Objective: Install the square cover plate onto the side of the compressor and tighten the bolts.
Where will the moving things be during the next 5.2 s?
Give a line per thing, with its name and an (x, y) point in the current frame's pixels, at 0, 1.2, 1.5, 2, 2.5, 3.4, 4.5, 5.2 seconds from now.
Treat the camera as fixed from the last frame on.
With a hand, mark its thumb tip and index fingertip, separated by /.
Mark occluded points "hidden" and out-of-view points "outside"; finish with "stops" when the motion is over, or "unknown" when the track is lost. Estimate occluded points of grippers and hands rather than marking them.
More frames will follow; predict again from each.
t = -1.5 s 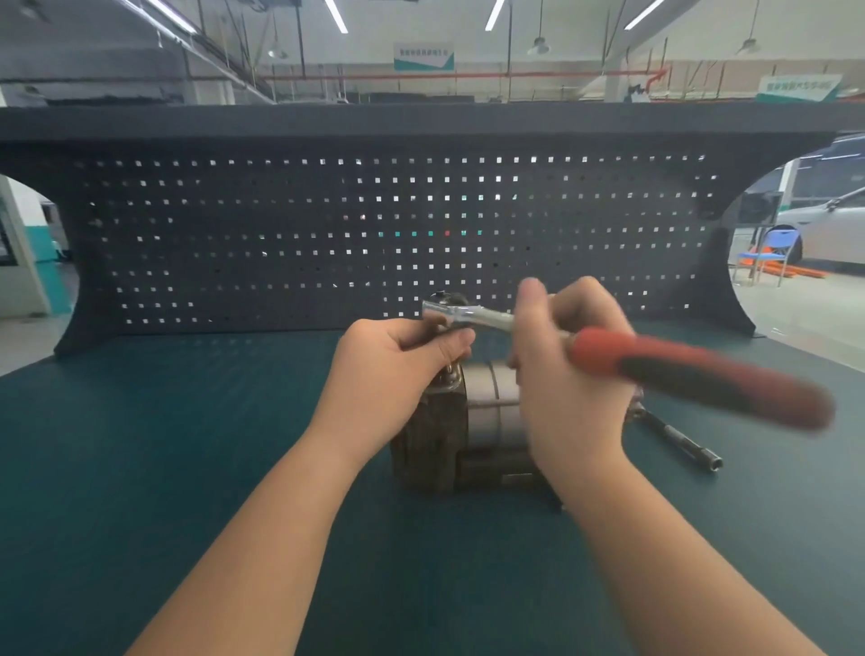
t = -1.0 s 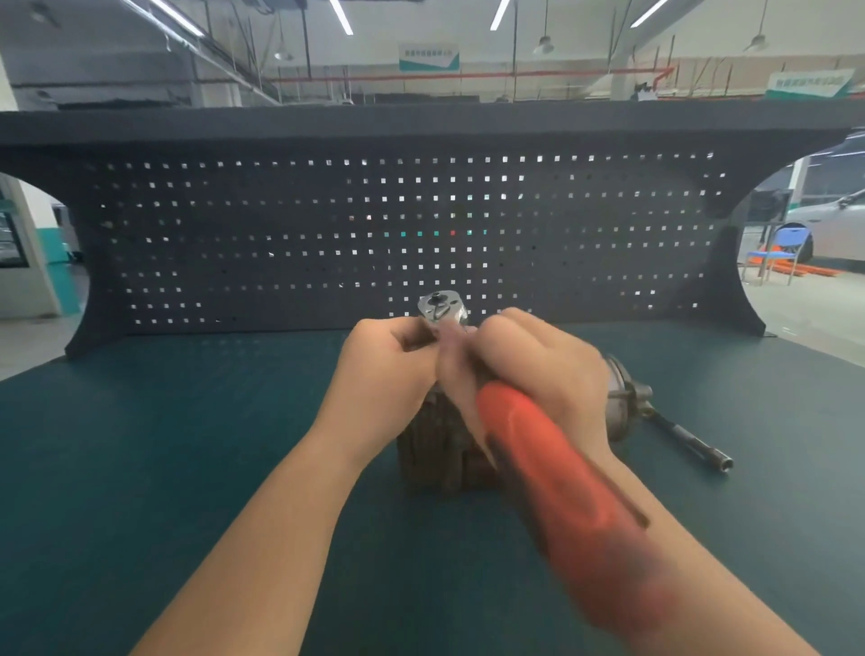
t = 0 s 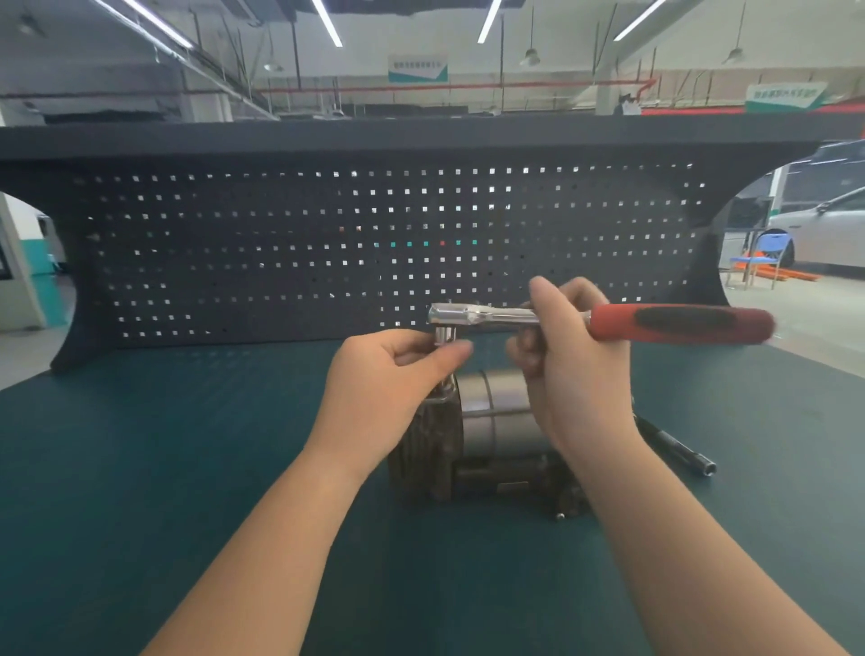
ratchet wrench with red and black handle: (597, 322) (599, 354) (596, 360) (551, 376) (504, 399) (592, 321) (593, 323) (593, 334)
left hand: (465, 347)/(464, 354) (441, 341)/(463, 347) (454, 351)/(459, 343) (473, 344)/(465, 354) (455, 323)/(470, 380) (462, 344)/(473, 342) (460, 345)/(470, 351) (466, 346)/(477, 351)
right hand: (536, 279)/(557, 325) (539, 300)/(543, 349) (529, 308)/(554, 353) (505, 303)/(542, 374) (446, 326)/(493, 391) (529, 280)/(561, 320) (526, 283)/(543, 318) (528, 296)/(548, 320)

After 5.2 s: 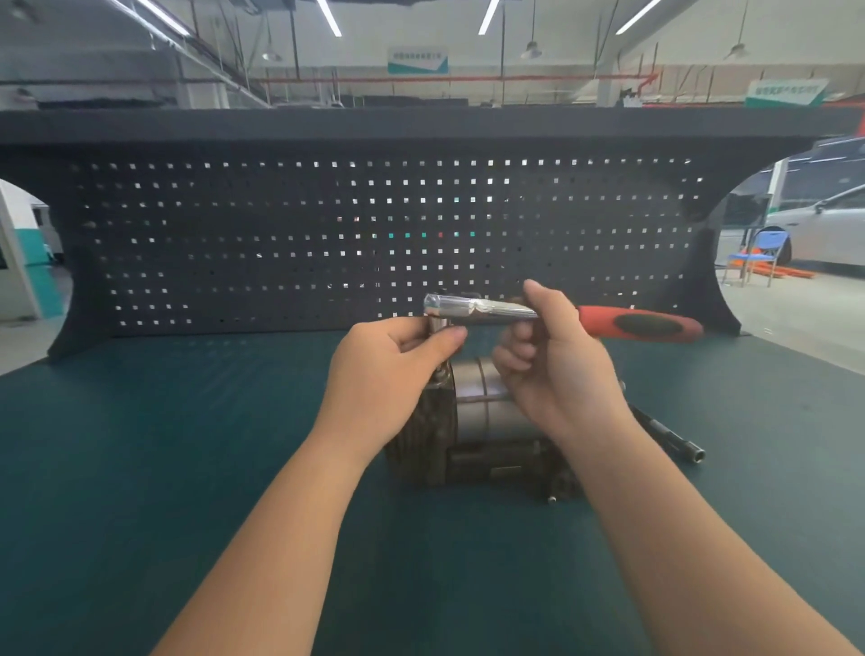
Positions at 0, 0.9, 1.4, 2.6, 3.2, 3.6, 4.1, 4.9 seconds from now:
ratchet wrench with red and black handle: (584, 319) (539, 357) (579, 315) (587, 320) (588, 319) (585, 319) (547, 358) (577, 316)
right hand: (522, 282)/(541, 305) (467, 295)/(510, 350) (516, 280)/(550, 315) (523, 282)/(555, 309) (524, 275)/(553, 314) (518, 275)/(534, 317) (472, 291)/(503, 348) (516, 281)/(541, 302)

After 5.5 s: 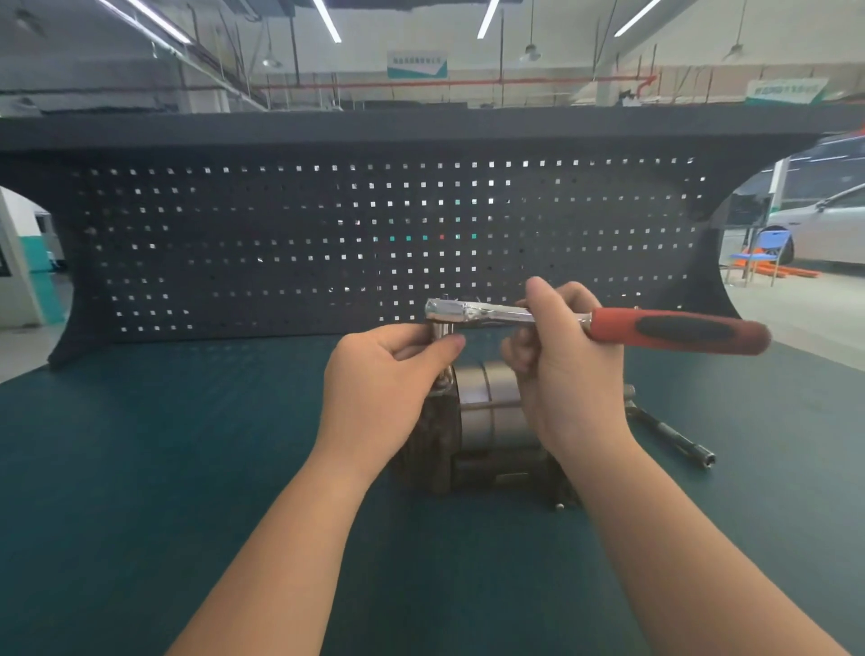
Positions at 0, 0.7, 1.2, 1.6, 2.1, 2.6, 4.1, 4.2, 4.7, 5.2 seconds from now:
ratchet wrench with red and black handle: (599, 325) (611, 335) (619, 330) (650, 339) (683, 364) (682, 368) (678, 387) (679, 385) (687, 371) (572, 414)
metal compressor with square cover plate: (487, 427) (487, 427) (483, 418) (497, 380) (503, 385) (500, 385) (516, 377) (518, 376) (513, 421) (513, 421)
left hand: (459, 338)/(466, 335) (356, 288)/(399, 282) (442, 416)/(401, 321) (526, 394)/(418, 338) (518, 397)/(470, 325) (520, 400)/(469, 332) (509, 370)/(458, 293) (510, 374)/(475, 285) (533, 354)/(503, 322) (508, 324)/(504, 356)
right hand: (531, 284)/(556, 329) (548, 287)/(555, 311) (557, 284)/(565, 309) (586, 292)/(596, 314) (610, 313)/(630, 352) (609, 312)/(628, 351) (606, 325)/(593, 368) (606, 325)/(596, 368) (605, 306)/(599, 357) (487, 346)/(535, 384)

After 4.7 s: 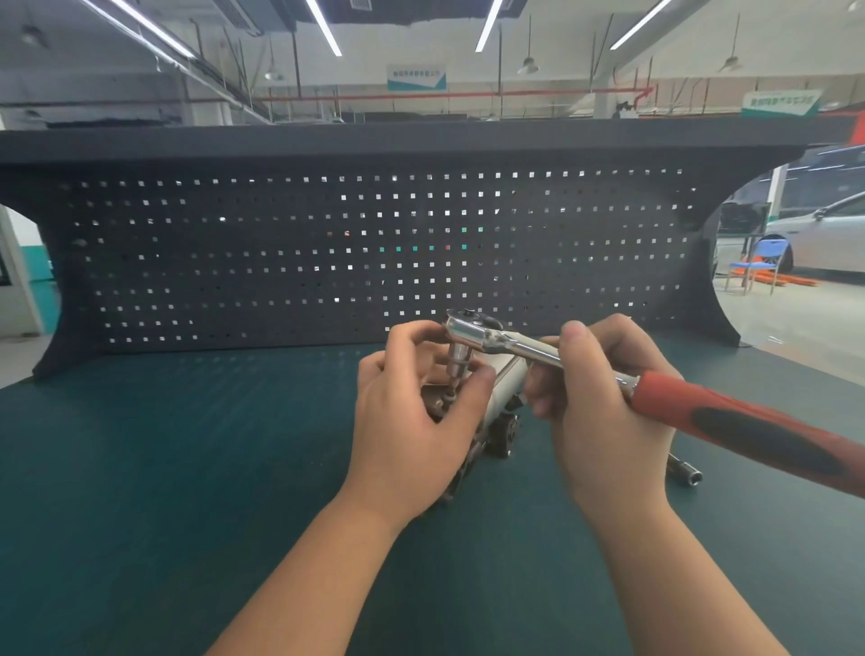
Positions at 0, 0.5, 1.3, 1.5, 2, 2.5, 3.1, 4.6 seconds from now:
ratchet wrench with red and black handle: (649, 394) (532, 438) (635, 377) (633, 371) (571, 412) (522, 445) (526, 436) (623, 350)
left hand: (498, 373)/(468, 339) (467, 344)/(465, 376) (458, 343)/(482, 348) (422, 335)/(466, 340) (475, 354)/(482, 360) (479, 341)/(491, 380) (490, 345)/(490, 389) (465, 350)/(484, 354)
right hand: (567, 324)/(560, 378) (447, 366)/(493, 407) (572, 298)/(563, 370) (569, 297)/(572, 370) (505, 306)/(528, 362) (474, 336)/(499, 418) (466, 331)/(508, 412) (543, 286)/(553, 341)

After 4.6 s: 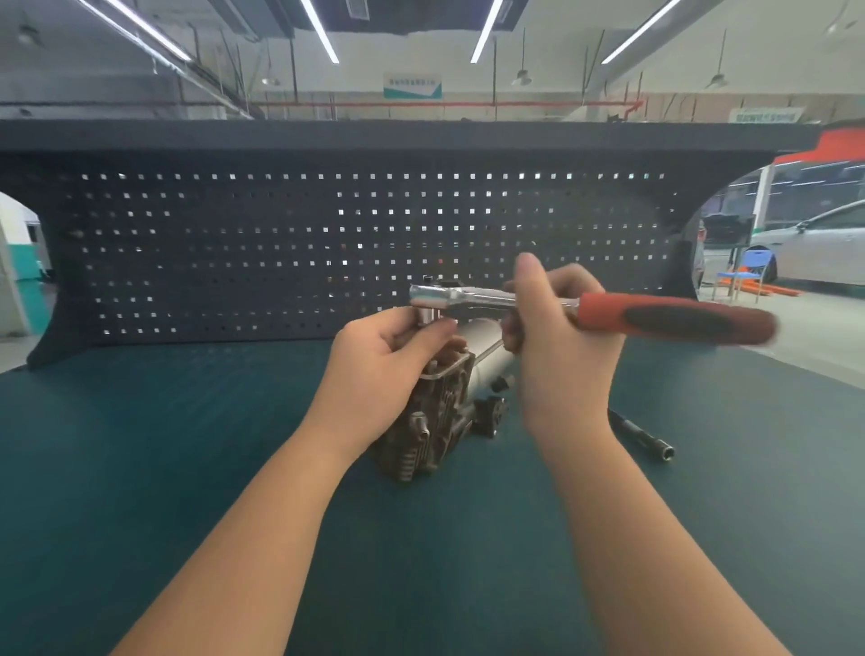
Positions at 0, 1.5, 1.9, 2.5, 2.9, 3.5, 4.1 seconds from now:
ratchet wrench with red and black handle: (591, 311) (591, 314) (574, 308) (588, 319) (491, 384) (490, 395) (504, 381)
left hand: (452, 318)/(469, 320) (457, 330)/(464, 321) (453, 328)/(470, 319) (454, 325)/(468, 321) (455, 312)/(468, 346) (458, 316)/(461, 350) (462, 316)/(468, 344)
right hand: (522, 257)/(530, 304) (528, 260)/(525, 315) (518, 275)/(531, 301) (524, 271)/(532, 320) (427, 301)/(471, 364) (444, 302)/(465, 374) (442, 285)/(468, 352)

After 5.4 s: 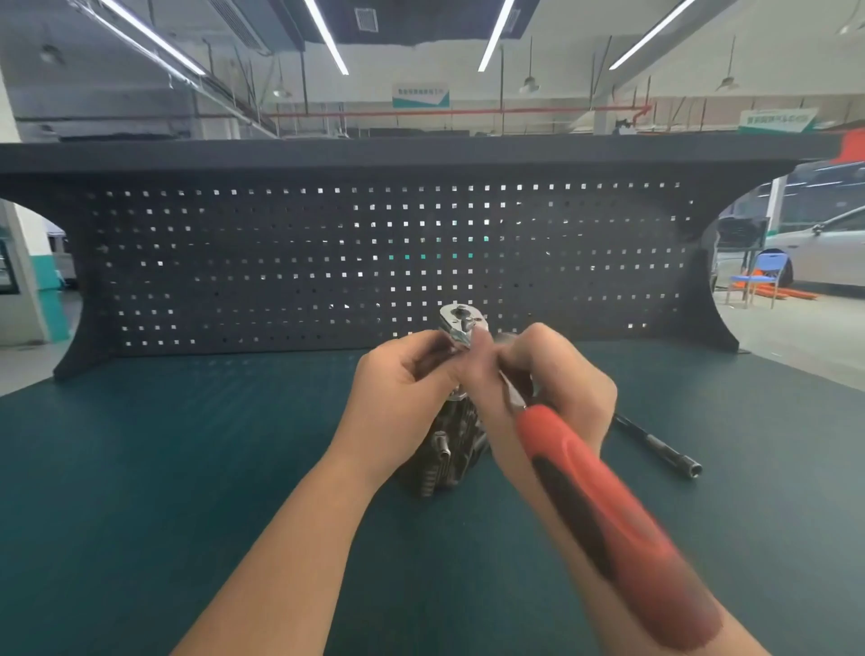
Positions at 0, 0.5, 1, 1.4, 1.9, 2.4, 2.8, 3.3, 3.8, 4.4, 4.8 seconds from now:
ratchet wrench with red and black handle: (538, 426) (571, 377) (613, 341) (593, 337) (452, 386) (608, 334) (599, 345) (588, 343) (520, 409) (573, 329) (571, 350)
left hand: (479, 345)/(486, 362) (489, 343)/(488, 348) (475, 348)/(484, 334) (472, 348)/(487, 337) (467, 366)/(481, 373) (473, 351)/(475, 336) (462, 350)/(476, 344) (460, 335)/(476, 342) (457, 365)/(473, 358) (462, 348)/(476, 345) (458, 345)/(473, 346)
right hand: (478, 329)/(506, 389) (493, 303)/(519, 364) (530, 290)/(546, 348) (524, 296)/(544, 327) (446, 343)/(464, 367) (556, 300)/(560, 323) (532, 311)/(528, 325) (541, 312)/(529, 322) (448, 346)/(456, 350) (533, 302)/(516, 314) (503, 309)/(500, 325)

